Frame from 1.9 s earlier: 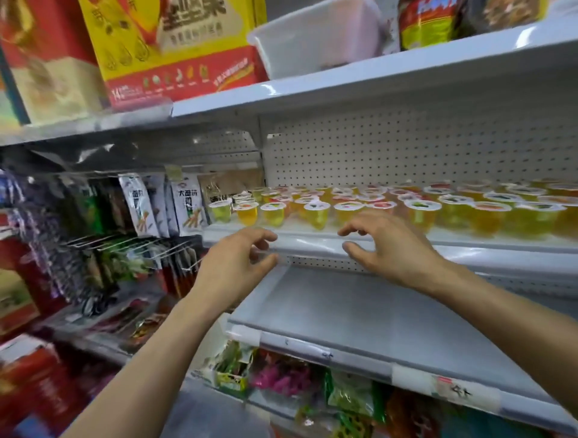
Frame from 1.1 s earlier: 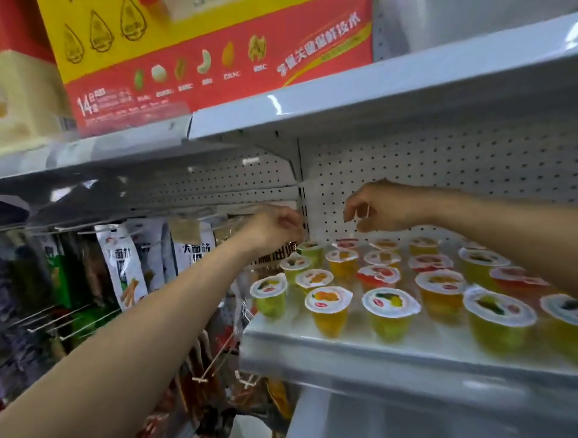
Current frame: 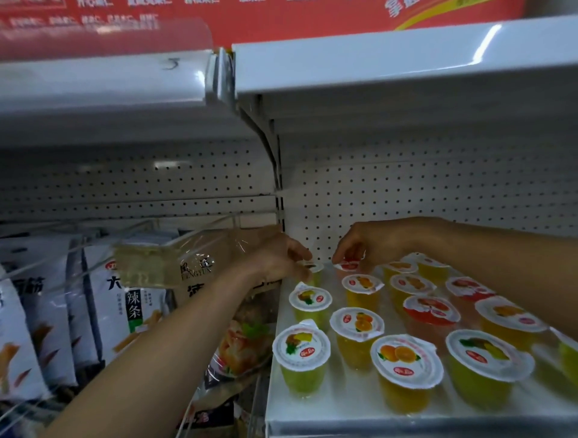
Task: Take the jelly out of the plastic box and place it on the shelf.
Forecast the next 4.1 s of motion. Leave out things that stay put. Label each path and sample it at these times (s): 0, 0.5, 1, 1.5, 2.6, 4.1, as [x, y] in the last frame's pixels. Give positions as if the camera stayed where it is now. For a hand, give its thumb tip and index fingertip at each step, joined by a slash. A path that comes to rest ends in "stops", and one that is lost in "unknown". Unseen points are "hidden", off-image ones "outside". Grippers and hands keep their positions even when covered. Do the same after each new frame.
green jelly cup: [303, 359] [303, 359] [303, 359] [303, 359] [303, 364] [308, 308]
orange jelly cup: [356, 336] [356, 336] [356, 336] [356, 336] [354, 343] [365, 311]
orange jelly cup: [406, 373] [406, 373] [406, 373] [406, 373] [406, 373] [412, 387]
left hand: [312, 277]/[311, 258] [308, 274]/[307, 258] [313, 279]/[317, 265] [315, 310]/[316, 290] [323, 351]/[319, 319] [446, 406]/[401, 325]
right hand: [361, 272]/[334, 266] [346, 271]/[328, 262] [357, 274]/[337, 258] [355, 301]/[346, 281] [341, 338]/[332, 314] [450, 344]/[445, 319]

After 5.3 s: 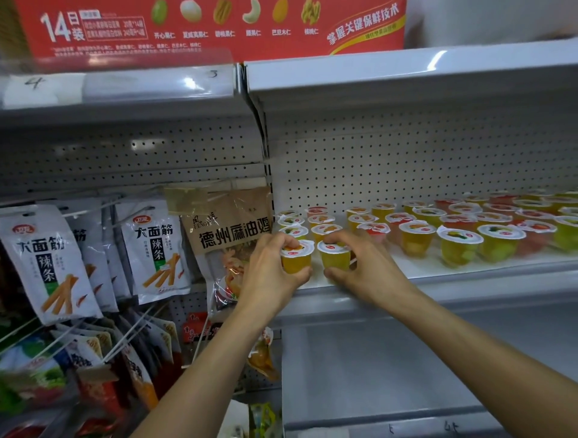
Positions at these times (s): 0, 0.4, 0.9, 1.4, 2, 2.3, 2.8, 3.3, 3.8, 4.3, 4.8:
red strawberry jelly cup: [374, 235] [374, 235] [374, 235] [373, 247] stops
red strawberry jelly cup: [400, 221] [400, 221] [400, 221] [400, 221] [400, 221] [400, 221] [397, 222] [387, 226] stops
left hand: [312, 266]/[300, 244] [350, 261]/[338, 237] [388, 230]/[361, 216] [381, 244]/[372, 230] [385, 253]/[372, 234] [381, 193]/[371, 189] [378, 219]/[368, 210] [366, 227]/[365, 219] [370, 230]/[363, 220] [367, 209]/[361, 201] [354, 221]/[353, 210]
right hand: [323, 269]/[321, 238] [399, 267]/[397, 242] [411, 232]/[415, 207] [406, 234]/[404, 221] [413, 246]/[406, 231] [408, 205]/[401, 200] [395, 227]/[387, 219] [390, 230]/[376, 222] [394, 231]/[380, 222] [386, 213]/[372, 200] [377, 218]/[366, 211]

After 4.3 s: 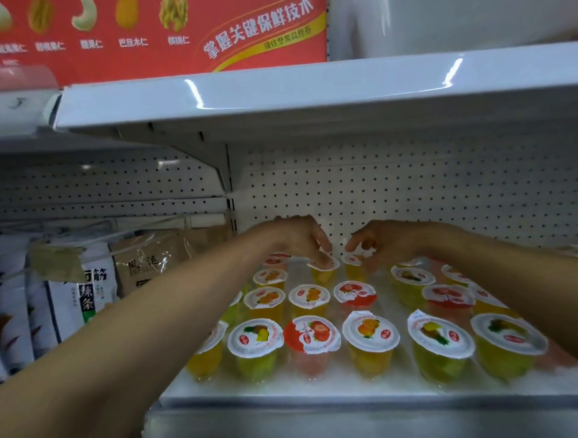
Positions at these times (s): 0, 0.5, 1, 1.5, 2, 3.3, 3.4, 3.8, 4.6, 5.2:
orange jelly cup: [323, 268] [311, 273] stops
orange jelly cup: [355, 266] [344, 271] stops
green jelly cup: [413, 284] [413, 284] [413, 284] [413, 284] [413, 284] [413, 284] [414, 284] [388, 270] [343, 257] [339, 257]
orange jelly cup: hidden hidden hidden [404, 262] [388, 255] [313, 259] [314, 258] [311, 259] [306, 259] [306, 258]
left hand: [332, 266]/[330, 252] [314, 281]/[318, 264] [311, 284]/[318, 267] [369, 256]/[369, 247] [277, 252]/[283, 248] [304, 258]/[311, 256] [305, 258]/[313, 257] [308, 253]/[316, 250] [319, 258]/[317, 255] [310, 237]/[305, 243]
right hand: [358, 272]/[344, 251] [344, 279]/[334, 266] [353, 271]/[335, 258] [411, 256]/[404, 246] [377, 263]/[377, 246] [373, 268]/[357, 252] [397, 281]/[378, 259] [375, 266]/[369, 250] [347, 258]/[341, 251] [346, 256]/[339, 247]

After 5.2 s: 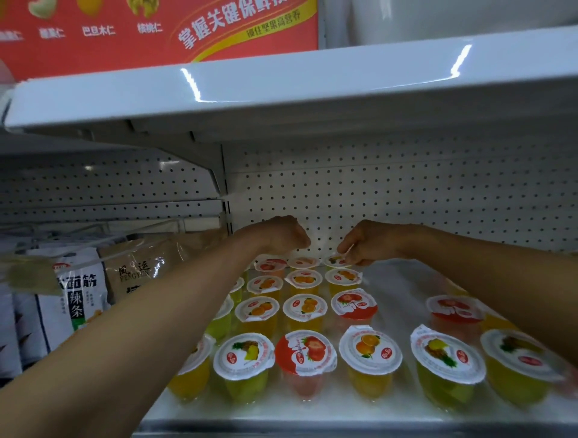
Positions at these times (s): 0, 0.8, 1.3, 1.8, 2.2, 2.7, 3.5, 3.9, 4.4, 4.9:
left hand: [308, 242]/[302, 248] [339, 287]/[346, 285] [305, 305]/[310, 305] [291, 264]/[311, 263] [295, 266]/[311, 275] [287, 241]/[310, 243] [324, 262]/[334, 249] [446, 339]/[437, 303] [487, 401]/[456, 314] [477, 304]/[468, 281]
right hand: [345, 262]/[339, 253] [382, 289]/[361, 285] [378, 300]/[346, 311] [354, 271]/[329, 274] [359, 276]/[334, 285] [363, 251]/[335, 246] [374, 257]/[349, 250] [492, 339]/[460, 307] [532, 379]/[482, 325] [531, 286]/[508, 282]

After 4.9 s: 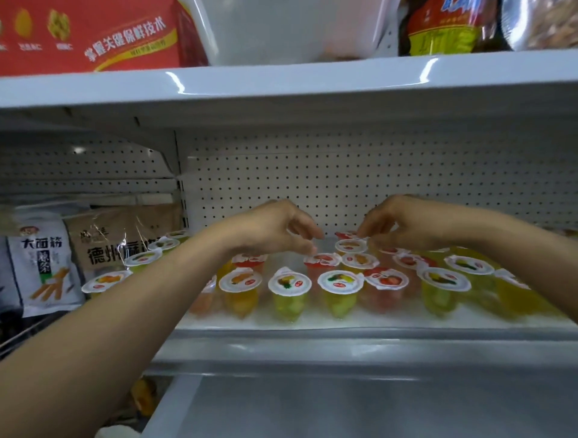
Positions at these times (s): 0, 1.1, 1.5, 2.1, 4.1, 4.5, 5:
red strawberry jelly cup: [322, 265] [288, 261] hidden hidden [288, 260] stops
orange jelly cup: [359, 264] [320, 263] [326, 261] stops
orange jelly cup: [351, 247] [351, 247] [351, 247] [351, 247] [349, 252] [307, 220] [290, 243]
red strawberry jelly cup: [348, 236] [348, 236] [348, 236] [348, 236] hidden [344, 220] [324, 244]
left hand: [319, 251]/[325, 238] [291, 269]/[303, 259] [305, 287]/[307, 271] [289, 303]/[301, 270] [359, 254]/[346, 246] [310, 218]/[313, 211] [290, 246]/[299, 238]
right hand: [365, 241]/[355, 240] [313, 265]/[312, 263] [328, 290]/[320, 268] [319, 303]/[309, 277] [354, 242]/[346, 236] [340, 225]/[334, 215] [325, 250]/[313, 240]

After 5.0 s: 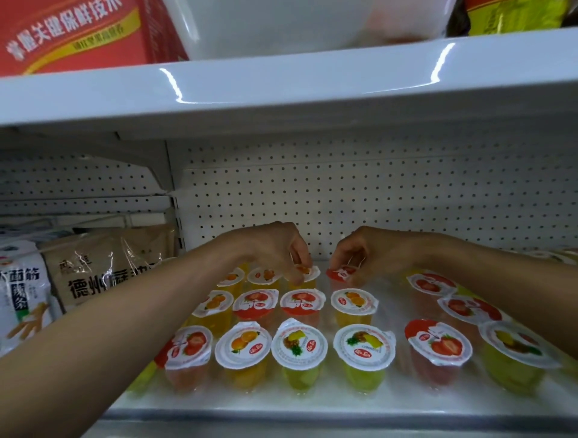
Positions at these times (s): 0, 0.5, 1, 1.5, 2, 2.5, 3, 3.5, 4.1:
orange jelly cup: [413, 264] [412, 265] [358, 258] [302, 257] [303, 258] [303, 258] [303, 258] [303, 258] hidden
red strawberry jelly cup: [438, 352] [438, 352] [438, 352] [438, 352] [438, 352] [438, 352] [434, 350] [354, 235] [336, 258]
left hand: [303, 281]/[313, 269] [283, 249]/[293, 248] [264, 258]/[277, 257] [266, 262]/[278, 257] [267, 263]/[281, 256] [328, 306]/[325, 286] [317, 311]/[323, 298] [299, 249]/[306, 249] [301, 263]/[311, 257]
right hand: [346, 284]/[331, 270] [396, 260]/[387, 244] [359, 268]/[352, 254] [306, 266]/[297, 255] [312, 261]/[298, 246] [380, 304]/[362, 286] [443, 381]/[406, 337] [343, 239]/[348, 222] [337, 267]/[325, 256]

